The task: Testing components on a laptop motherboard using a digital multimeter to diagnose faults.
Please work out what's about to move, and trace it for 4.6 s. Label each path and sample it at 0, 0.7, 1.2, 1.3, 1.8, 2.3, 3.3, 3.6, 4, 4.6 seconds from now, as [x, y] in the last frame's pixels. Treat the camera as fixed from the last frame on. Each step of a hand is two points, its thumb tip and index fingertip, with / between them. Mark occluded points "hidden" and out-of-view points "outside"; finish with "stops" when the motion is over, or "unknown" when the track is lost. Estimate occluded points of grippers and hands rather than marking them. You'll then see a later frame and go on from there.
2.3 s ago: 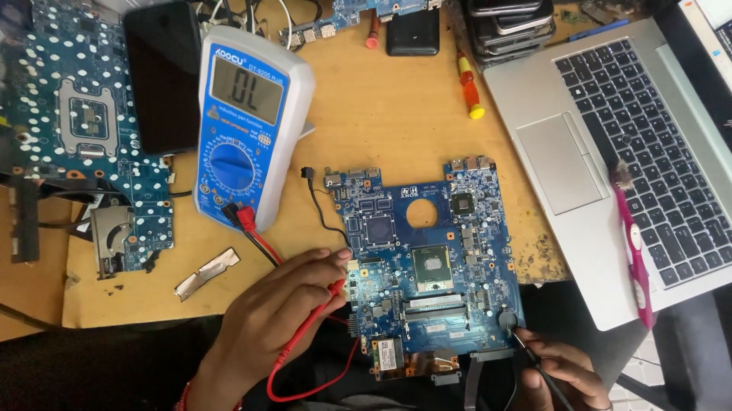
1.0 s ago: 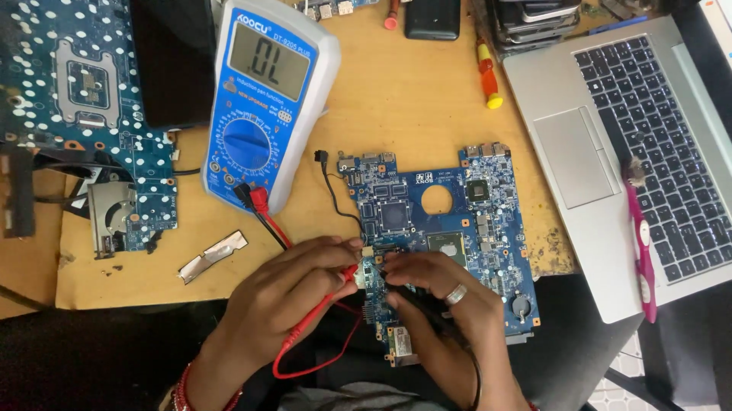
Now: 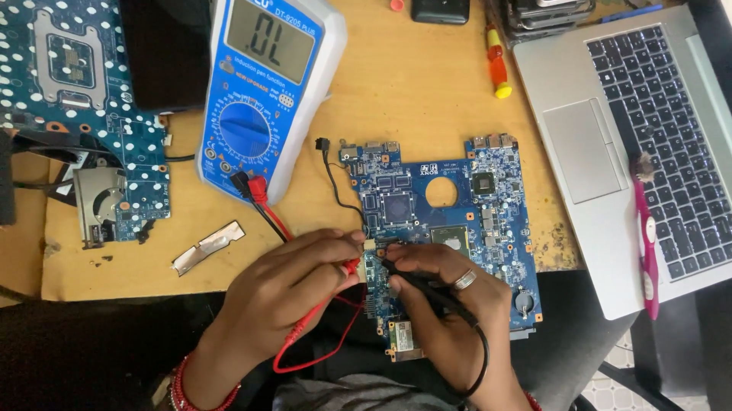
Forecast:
red multimeter probe: [323, 299] [320, 298] [317, 300] [316, 299] [318, 304] [318, 297] [321, 290] [325, 289] [325, 285] [328, 283]
black multimeter probe: [432, 290] [428, 288] [423, 289] [422, 290] [395, 315] [384, 289] [378, 298] [493, 387] [513, 358] [501, 357]
left hand: [361, 279]/[336, 283] [357, 277]/[327, 286] [356, 276]/[330, 281] [354, 281]/[327, 283] [348, 270]/[334, 278] [346, 268]/[333, 272] [344, 276]/[334, 276] [352, 282]/[337, 275] [358, 271]/[329, 273] [352, 269]/[330, 269]
right hand: [392, 279]/[394, 265] [390, 277]/[394, 267] [387, 278]/[392, 271] [387, 277]/[393, 270] [370, 292]/[369, 284] [366, 290]/[355, 290] [346, 280]/[351, 293] [461, 356]/[484, 345] [491, 317]/[501, 325] [483, 319]/[488, 326]

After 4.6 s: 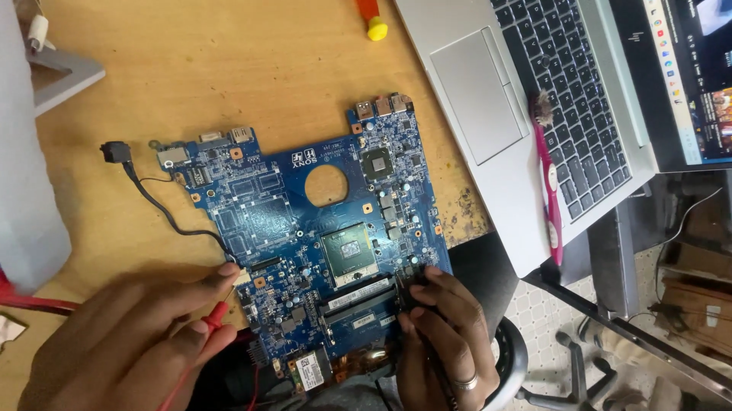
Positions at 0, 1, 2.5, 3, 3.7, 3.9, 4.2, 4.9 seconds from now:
black multimeter probe: [433, 354] [450, 346] [471, 323] [480, 328] [494, 334] [478, 330] [461, 336] [478, 324]
left hand: [228, 319]/[190, 338] [217, 316]/[196, 335] [205, 330]/[212, 316] [187, 329]/[214, 278] [194, 330]/[203, 323] [199, 329]/[202, 324] [190, 327]/[206, 298] [215, 326]/[206, 332]
right hand: [406, 313]/[414, 322] [423, 310]/[432, 317] [438, 296]/[450, 298] [444, 302]/[453, 304] [451, 310]/[461, 311] [444, 306]/[452, 307] [429, 301]/[439, 306] [436, 299]/[445, 305]

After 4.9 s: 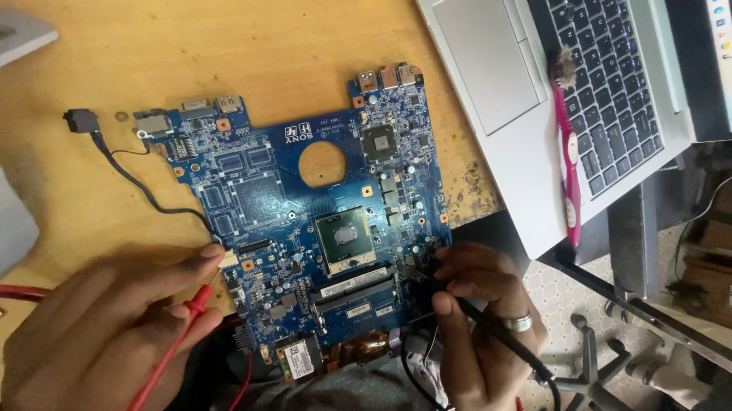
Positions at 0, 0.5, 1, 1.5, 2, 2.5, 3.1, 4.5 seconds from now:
red multimeter probe: [175, 342] [156, 381] [158, 374] [158, 373] [159, 373] [157, 373] [159, 375] [159, 368]
black multimeter probe: [489, 323] [504, 311] [499, 319] [484, 310] [480, 304] [478, 303] [479, 305] [496, 276]
left hand: [204, 310]/[194, 316] [222, 307]/[162, 342] [221, 306]/[160, 345] [223, 307]/[163, 340] [216, 307]/[160, 342] [216, 306]/[160, 345] [218, 309]/[160, 346] [217, 307]/[164, 339]
right hand: [444, 293]/[453, 299] [448, 284]/[450, 288] [461, 288]/[473, 290] [447, 285]/[453, 282] [452, 286]/[459, 279] [452, 286]/[459, 277] [450, 283]/[457, 275] [470, 261]/[479, 253]

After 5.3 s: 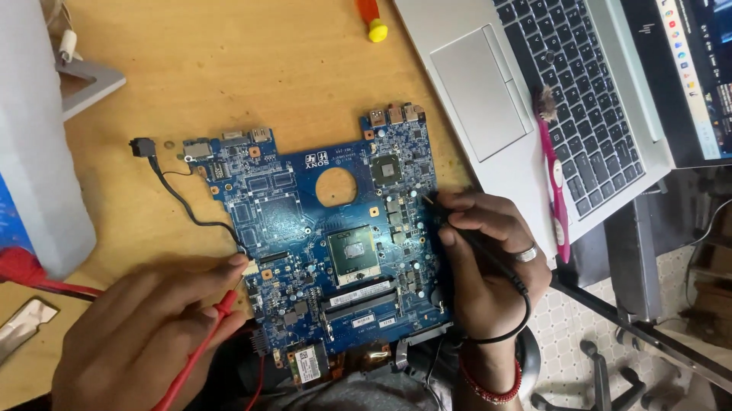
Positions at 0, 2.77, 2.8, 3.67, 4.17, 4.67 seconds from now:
red multimeter probe: [202, 346] [204, 364] [205, 364] stops
black multimeter probe: [480, 245] [525, 363] [526, 364] [479, 232] stops
left hand: [247, 303]/[207, 335] [262, 310]/[201, 355] stops
right hand: [444, 226]/[452, 224] [511, 340]/[491, 355] [505, 302]/[500, 322] [439, 229]/[442, 224] [431, 231]/[433, 225] [436, 228]/[442, 224]

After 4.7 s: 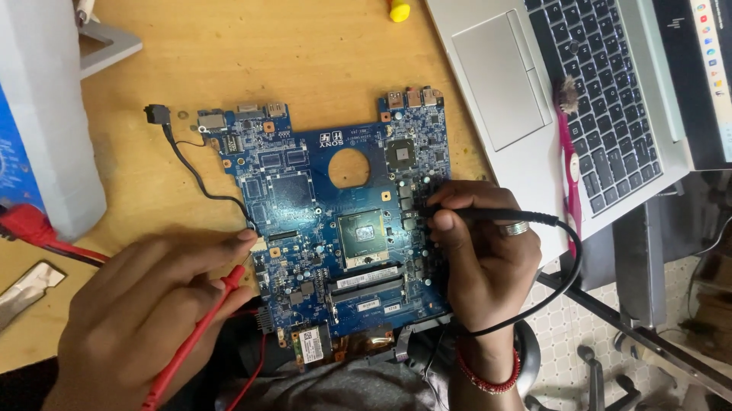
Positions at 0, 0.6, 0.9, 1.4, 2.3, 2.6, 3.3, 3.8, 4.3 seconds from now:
black multimeter probe: [489, 213] [506, 218] [502, 220] [502, 210] [502, 213] [503, 211] [480, 242] [489, 237] [479, 240]
right hand: [443, 210]/[449, 207] [464, 210]/[471, 206] [460, 210]/[464, 209] [458, 206]/[464, 205] [459, 206]/[466, 206] [460, 204]/[465, 204] [440, 212]/[443, 209] [445, 215]/[449, 210] [439, 208]/[441, 211]

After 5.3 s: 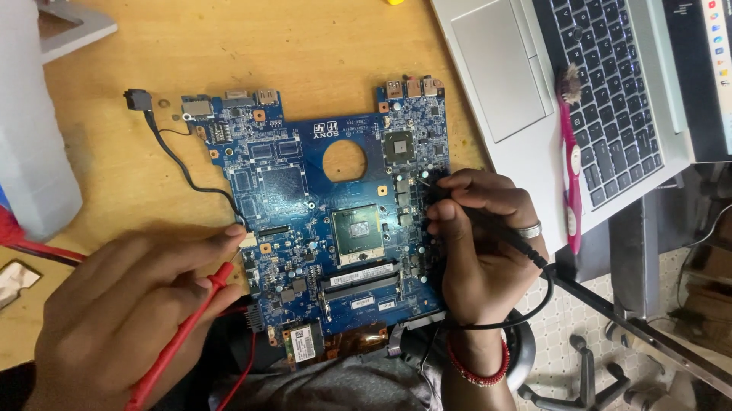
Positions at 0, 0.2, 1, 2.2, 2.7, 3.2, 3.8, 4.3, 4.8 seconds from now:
black multimeter probe: [489, 223] [490, 224] [488, 223] [464, 235] [469, 237] [500, 229] [487, 219] [485, 202] [490, 210]
right hand: [450, 199]/[459, 205] [449, 201]/[460, 204] [449, 201]/[458, 203] [436, 201]/[437, 206] [439, 206]/[442, 208] [464, 209]/[469, 202] [441, 214]/[448, 207] [437, 201]/[440, 195] [444, 203]/[446, 201]

